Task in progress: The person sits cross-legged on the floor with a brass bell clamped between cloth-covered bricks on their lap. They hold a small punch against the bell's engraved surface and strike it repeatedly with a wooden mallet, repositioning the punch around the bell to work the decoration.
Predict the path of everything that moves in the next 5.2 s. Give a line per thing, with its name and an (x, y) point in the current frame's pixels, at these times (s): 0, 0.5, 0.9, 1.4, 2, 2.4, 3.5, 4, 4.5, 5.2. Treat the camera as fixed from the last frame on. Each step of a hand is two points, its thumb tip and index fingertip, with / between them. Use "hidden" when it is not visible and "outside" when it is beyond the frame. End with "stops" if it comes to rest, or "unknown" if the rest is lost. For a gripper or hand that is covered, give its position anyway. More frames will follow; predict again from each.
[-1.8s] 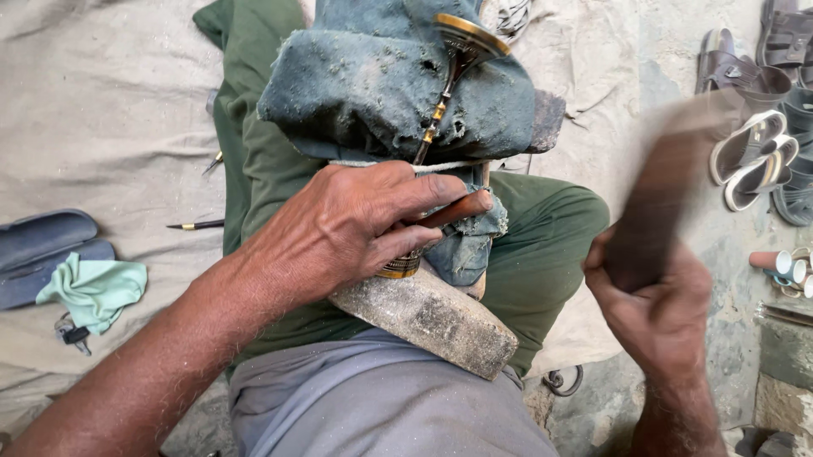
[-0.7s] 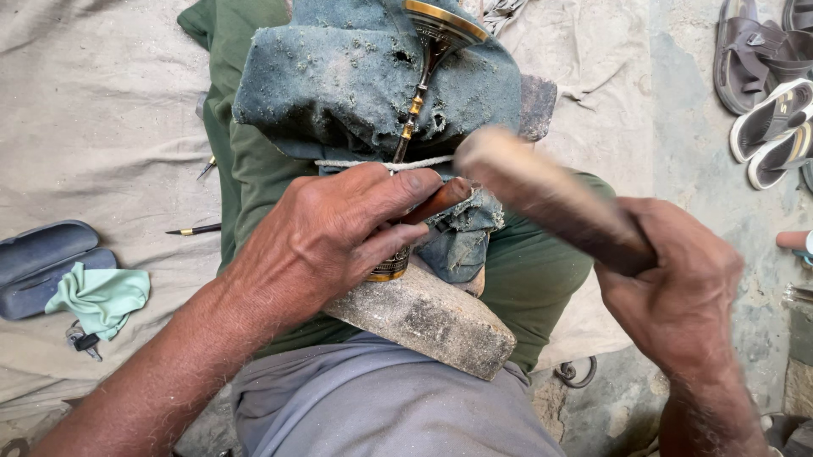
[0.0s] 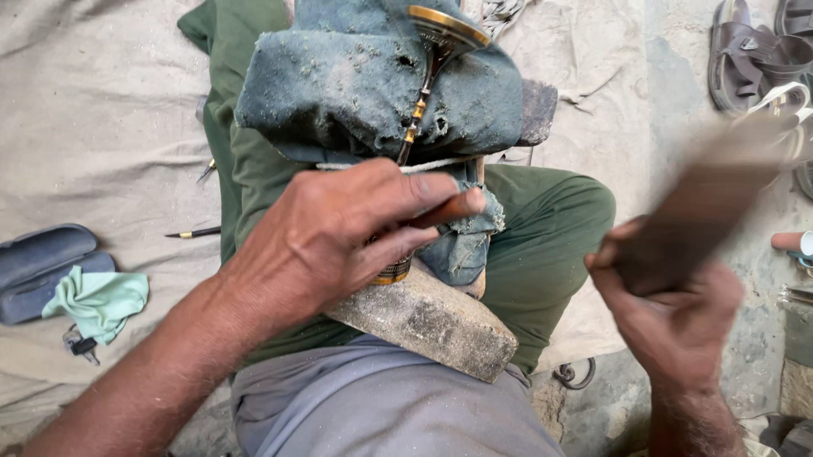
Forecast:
wooden mallet stick: (696, 209) (665, 180) (597, 188) (574, 205) (562, 221) (660, 174) (689, 166) (707, 155) (619, 193) (578, 159)
small reddish-brown punch: (448, 209) (442, 196) (449, 205) (457, 206) (456, 206) (454, 200) (451, 195) (448, 195) (446, 197) (427, 169)
left hand: (430, 244)/(454, 186) (425, 241)/(449, 179) (431, 247)/(462, 190) (435, 246)/(468, 186) (433, 244)/(463, 185) (433, 238)/(457, 181) (430, 234)/(454, 177) (430, 234)/(449, 177) (426, 232)/(449, 169) (418, 218)/(432, 150)
right hand: (602, 255)/(622, 235) (579, 246)/(594, 226) (572, 253)/(580, 232) (568, 257)/(580, 240) (573, 254)/(583, 231) (577, 251)/(589, 228) (591, 247)/(600, 225) (602, 243)/(611, 217) (602, 241)/(610, 224) (597, 216)/(608, 190)

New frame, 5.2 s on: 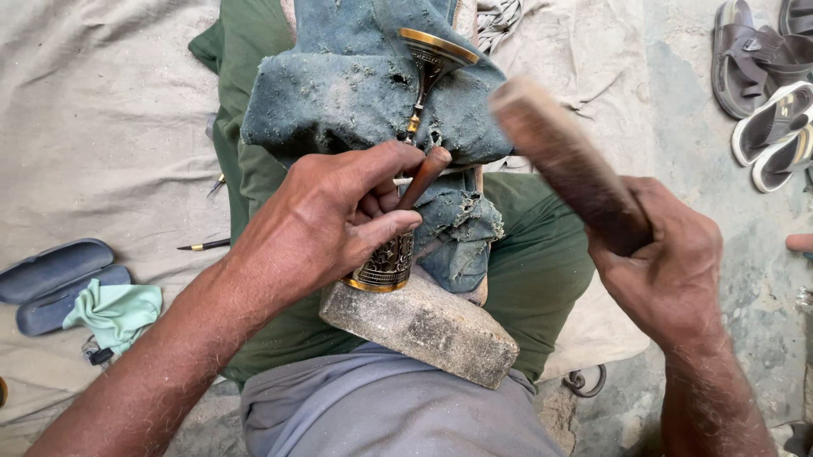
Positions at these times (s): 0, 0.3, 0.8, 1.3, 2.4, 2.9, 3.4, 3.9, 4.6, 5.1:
wooden mallet stick: (572, 168) (606, 138) (617, 134) (576, 164) (555, 187) (600, 181) (585, 344) (526, 313) (532, 335) (535, 348)
small reddish-brown punch: (422, 182) (428, 188) (422, 182) (429, 183) (434, 189) (429, 189) (281, 157) hidden hidden (285, 166)
left hand: (414, 228)/(426, 164) (419, 231)/(426, 179) (420, 229)/(437, 163) (419, 224)/(436, 162) (422, 226)/(447, 163) (425, 216)/(451, 158) (304, 143)/(304, 123) (333, 114)/(359, 142) outside (293, 148)/(307, 125)
right hand: (593, 223)/(602, 197) (586, 227)/(591, 197) (597, 223)/(605, 208) (600, 228)/(603, 203) (596, 234)/(599, 214) (588, 242)/(600, 228) (478, 291)/(495, 281) (462, 281)/(488, 269) (474, 283)/(461, 263) (468, 289)/(491, 283)

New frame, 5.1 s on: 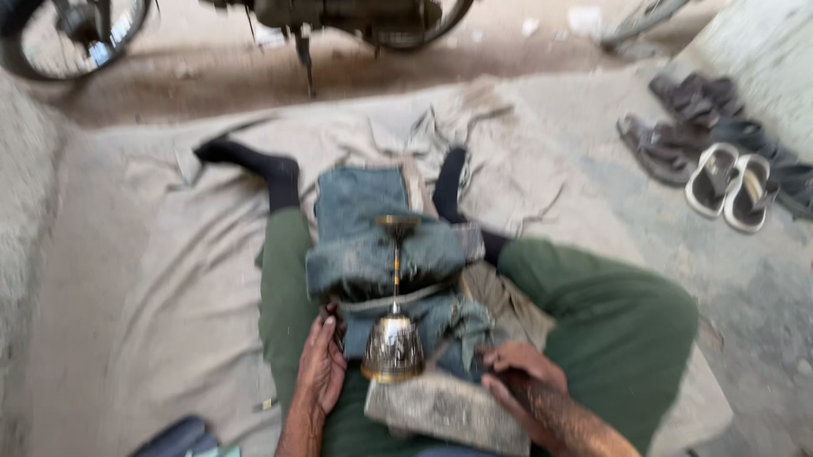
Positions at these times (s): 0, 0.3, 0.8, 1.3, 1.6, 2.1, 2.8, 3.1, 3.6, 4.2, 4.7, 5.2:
wooden mallet stick: (559, 415) (573, 426) (578, 435) (567, 433) (572, 426) (578, 443) (574, 446) (570, 435) (589, 307) (473, 308) (433, 295) (488, 276)
small reddish-brown punch: (330, 317) (318, 360) (369, 323) (330, 335) (322, 332) (308, 327) (288, 320) (382, 327) (386, 324) (381, 348) (380, 368) (345, 323)
left hand: (333, 303)/(341, 287) (345, 350)/(336, 336) (408, 357)/(394, 316) (364, 332)/(348, 317) (333, 285)/(338, 289) (323, 273)/(333, 265) (303, 312)/(300, 303) (387, 347)/(386, 326) (401, 349)/(389, 318) (404, 356)/(380, 344) (404, 353)/(383, 337) (373, 334)/(355, 312)
right hand: (487, 378)/(500, 365) (485, 380)/(498, 364) (486, 384)/(498, 370) (481, 385)/(497, 370) (482, 380)/(497, 367) (482, 387)/(498, 371) (483, 391)/(497, 372) (484, 394)/(499, 374) (521, 338)/(528, 330) (521, 349)/(509, 291) (527, 310)/(489, 255) (490, 348)/(493, 316)

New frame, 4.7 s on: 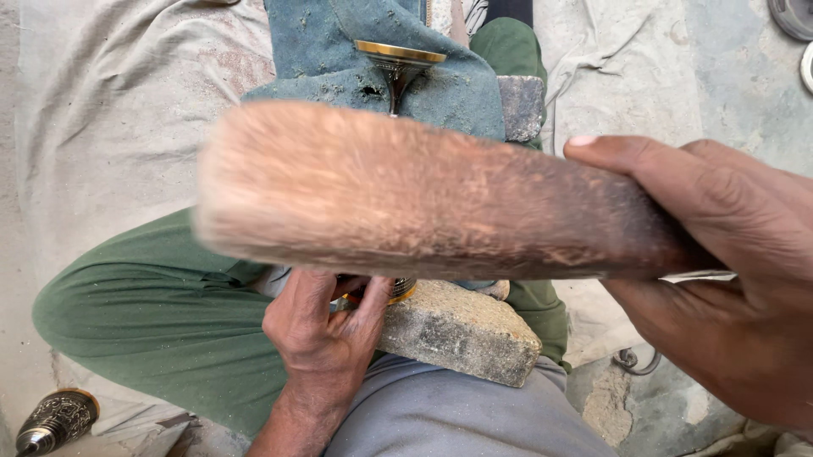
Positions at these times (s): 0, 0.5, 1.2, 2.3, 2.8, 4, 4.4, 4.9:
wooden mallet stick: (445, 197) (532, 163) (618, 208) (632, 231) (640, 253) (586, 283) (597, 285) (626, 299)
small reddish-brown punch: (349, 284) (297, 219) (432, 212) (439, 216) (445, 223) (443, 236) stops
left hand: (386, 264)/(357, 243) (341, 240)/(314, 202) (416, 250)/(437, 187) (418, 256)/(454, 193) (412, 255)/(454, 205) (415, 263)/(464, 217) (415, 266)/(472, 228) (415, 261)/(470, 223)
right hand: (598, 247)/(568, 146) (511, 270)/(521, 220) (570, 304)/(591, 268) (592, 304)/(622, 292) (581, 319)/(614, 307) (571, 331)/(598, 316) stops

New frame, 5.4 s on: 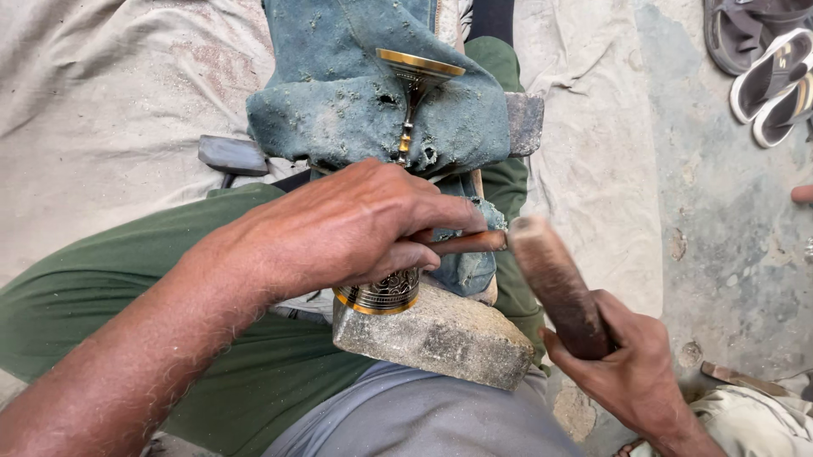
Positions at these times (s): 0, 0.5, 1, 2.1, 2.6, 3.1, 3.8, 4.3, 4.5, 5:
wooden mallet stick: (559, 287) (676, 271) (575, 225) (588, 226) (546, 242) (605, 248) (581, 261) (580, 246) (607, 252) (541, 253)
small reddish-brown punch: (467, 242) (469, 218) (464, 223) (462, 229) (463, 235) (467, 239) (468, 246) (473, 235) stops
left hand: (429, 263)/(471, 226) (454, 256)/(484, 195) (451, 251)/(475, 203) (442, 267)/(482, 209) (440, 270)/(479, 217) (441, 276)/(489, 225) (441, 274)/(480, 226) (452, 269)/(495, 220) (450, 268)/(480, 228) (445, 270)/(477, 224)
right hand: (551, 337)/(570, 318) (594, 307)/(616, 272) (553, 291)/(561, 265) (563, 278)/(574, 252) (558, 280)/(570, 255) (555, 285)/(566, 264) (560, 292)/(571, 272) (547, 292)/(557, 275) stops

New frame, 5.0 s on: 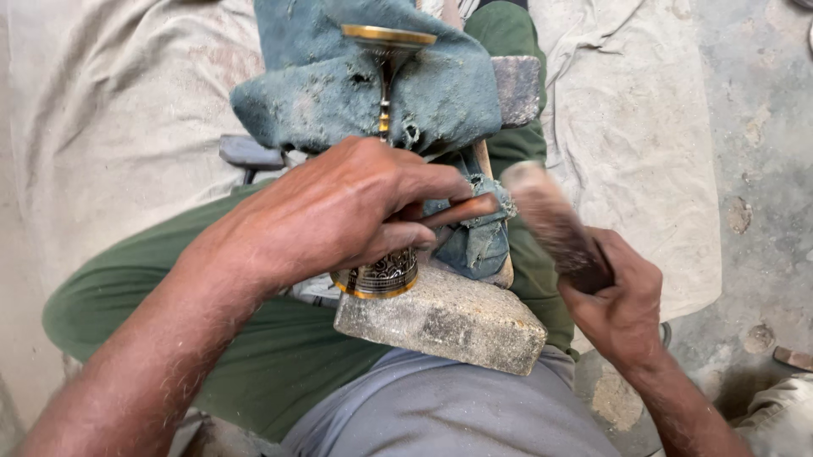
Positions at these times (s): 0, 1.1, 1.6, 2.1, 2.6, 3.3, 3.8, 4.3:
wooden mallet stick: (559, 228) (707, 210) (560, 231) (599, 228) (397, 216) (678, 145) (461, 220) (421, 199)
small reddish-brown punch: (459, 212) (431, 202) (429, 229) (410, 209) (346, 251) (351, 251) (367, 252) (361, 250)
left hand: (432, 248)/(464, 197) (410, 250)/(454, 188) (409, 256)/(456, 219) (395, 243)/(424, 199) (342, 269)/(342, 231) (385, 260)/(345, 239) (392, 256)/(354, 229) (392, 256)/(358, 230)
right hand: (566, 270)/(576, 245) (582, 259)/(600, 235) (588, 251)/(598, 223) (551, 256)/(565, 231) (457, 268)/(431, 230) (542, 273)/(558, 151) (590, 272)/(554, 170) (599, 272)/(565, 172)

